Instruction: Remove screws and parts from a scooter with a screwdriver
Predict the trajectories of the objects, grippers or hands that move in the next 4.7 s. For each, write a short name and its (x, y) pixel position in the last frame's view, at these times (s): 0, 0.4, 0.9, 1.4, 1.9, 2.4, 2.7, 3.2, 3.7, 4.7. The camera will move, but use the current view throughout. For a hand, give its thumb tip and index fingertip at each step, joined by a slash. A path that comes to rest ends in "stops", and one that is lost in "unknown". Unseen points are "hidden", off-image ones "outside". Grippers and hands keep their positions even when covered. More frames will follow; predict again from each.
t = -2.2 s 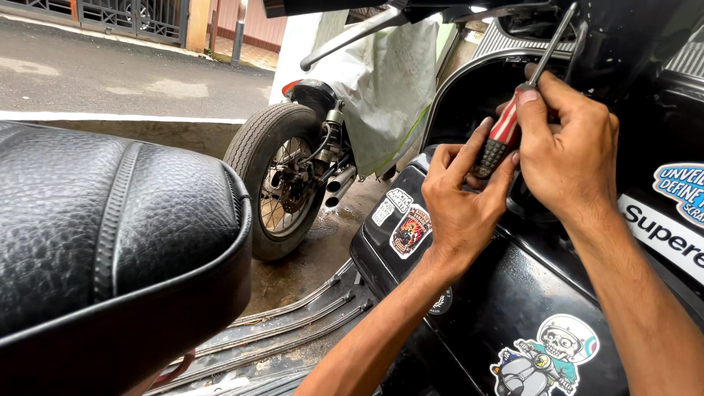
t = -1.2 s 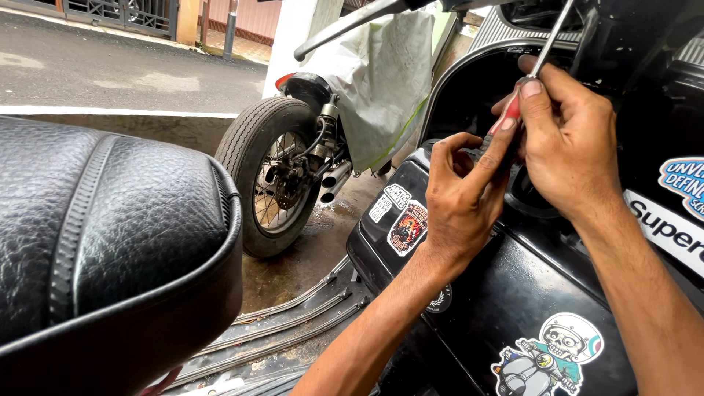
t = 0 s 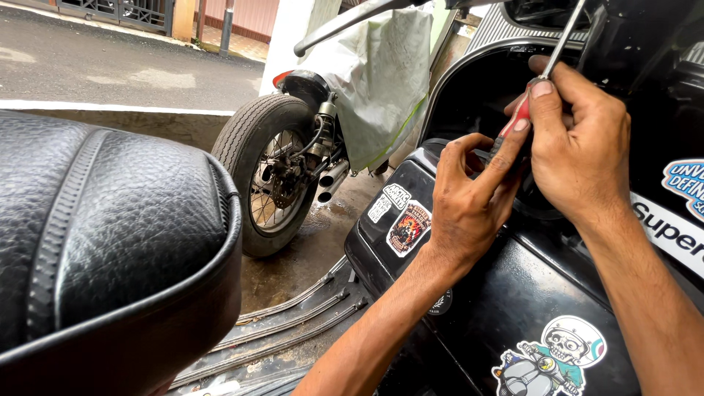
red and white striped screwdriver: (538, 85) (535, 85) (533, 82) (526, 93) (534, 85) (535, 86) (538, 85) (544, 84) (541, 80) (525, 77)
left hand: (515, 158)/(520, 126) (518, 156)/(515, 122) (517, 156)/(501, 114) (515, 164)/(509, 131) (518, 158)/(510, 118) (519, 159)/(512, 118) (519, 159)/(512, 118) (524, 159)/(514, 116) (500, 145)/(516, 118) (482, 132)/(499, 115)
right hand: (542, 80)/(521, 71) (538, 82)/(519, 74) (537, 80)/(521, 71) (527, 89)/(511, 88) (537, 82)/(522, 74) (541, 83)/(524, 78) (542, 80)/(523, 80) (545, 77)/(528, 108) (530, 76)/(533, 105) (514, 83)/(521, 81)

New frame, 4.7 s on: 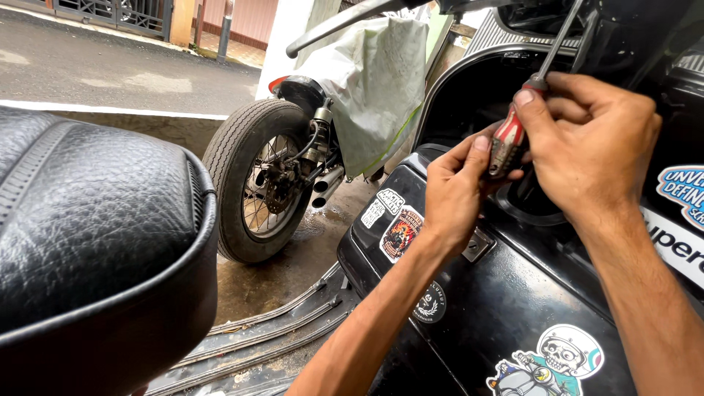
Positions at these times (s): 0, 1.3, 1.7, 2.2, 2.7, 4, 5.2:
red and white striped screwdriver: (535, 85) (543, 89) (552, 93) (561, 87) (551, 100) (557, 93) (539, 90)
left hand: (491, 138)/(507, 122) (506, 154)/(515, 131) (512, 153)/(521, 130) (539, 162)/(538, 136) (536, 175)/(519, 140) (531, 158)/(539, 130) (501, 151)/(510, 131)
right hand: (525, 90)/(531, 89) (537, 97)/(538, 100) (542, 96)/(545, 119) (546, 103)/(546, 95) (547, 102)/(560, 79) (542, 95)/(562, 82) (528, 95)/(534, 99)

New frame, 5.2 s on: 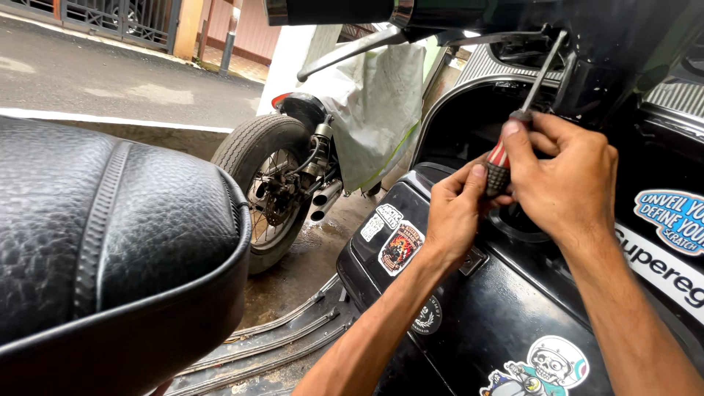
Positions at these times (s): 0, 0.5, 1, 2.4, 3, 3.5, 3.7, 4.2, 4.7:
red and white striped screwdriver: (523, 116) (529, 116) (533, 118) (537, 114) (528, 113) (519, 118) (517, 126) (538, 220) (456, 343)
left hand: (489, 169)/(498, 151) (488, 168)/(500, 154) (506, 169)/(521, 169) (506, 158)/(523, 144) (497, 150)/(519, 145) (497, 142)/(513, 148) (488, 129)/(502, 143) (550, 160)/(572, 174) (483, 266)/(473, 277)
right hand: (512, 119)/(517, 123) (515, 124)/(514, 137) (514, 122)/(534, 116) (520, 117)/(528, 119) (520, 112)/(531, 106) (509, 121)/(526, 108) (506, 127)/(522, 115) (525, 237)/(528, 224) (449, 350)/(447, 339)

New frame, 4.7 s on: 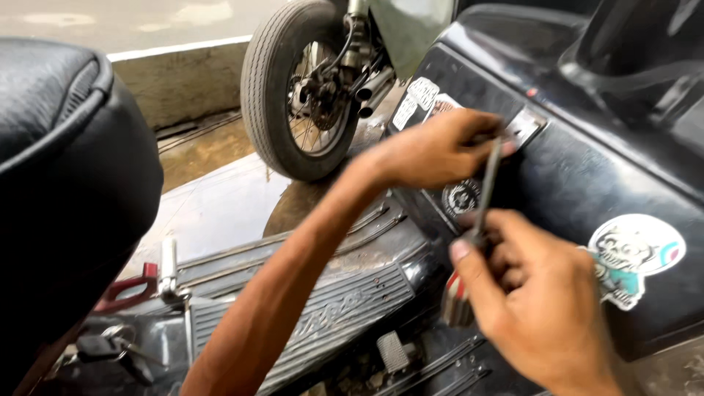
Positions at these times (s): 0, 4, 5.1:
red and white striped screwdriver: (475, 236) hidden outside

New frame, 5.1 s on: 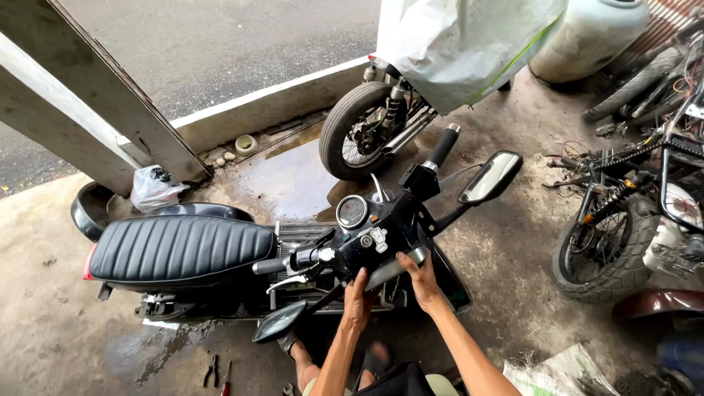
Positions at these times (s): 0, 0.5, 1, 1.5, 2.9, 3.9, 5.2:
chrome headlight rim: (394, 267) (413, 298) (322, 286) (203, 256) (196, 242) stops
black handlebar cover with speedometer: (372, 234) (372, 234) (372, 234) (372, 234) (367, 234) (100, 214) (181, 250)
left hand: (365, 270)/(372, 271) (390, 309)/(377, 292) (298, 297)/(281, 273) (182, 260)/(178, 263) (332, 192)/(336, 196) (103, 235)/(75, 228) (135, 281)/(124, 268)
right hand: (399, 257)/(409, 248) (423, 279)/(428, 278) (368, 271)/(350, 258) (271, 266)/(272, 266) (375, 247)/(382, 249) (159, 257)/(168, 248) (203, 224)/(220, 214)

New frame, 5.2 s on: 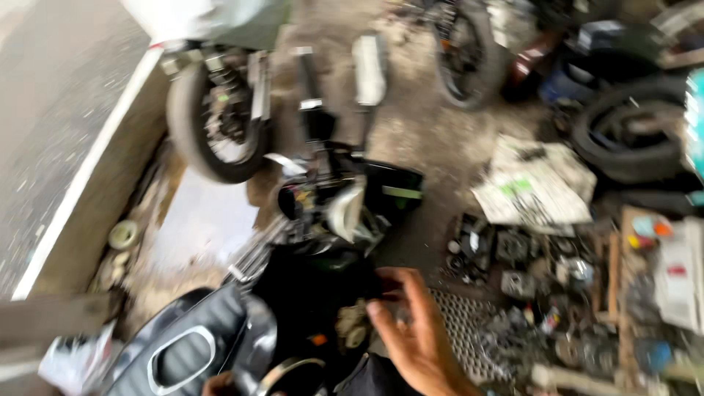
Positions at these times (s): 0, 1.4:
black handlebar cover with speedometer: (308, 324) (479, 247)
left hand: (288, 389)/(257, 373) (458, 249)/(437, 245)
right hand: (368, 307)/(369, 282) (501, 232)/(515, 238)

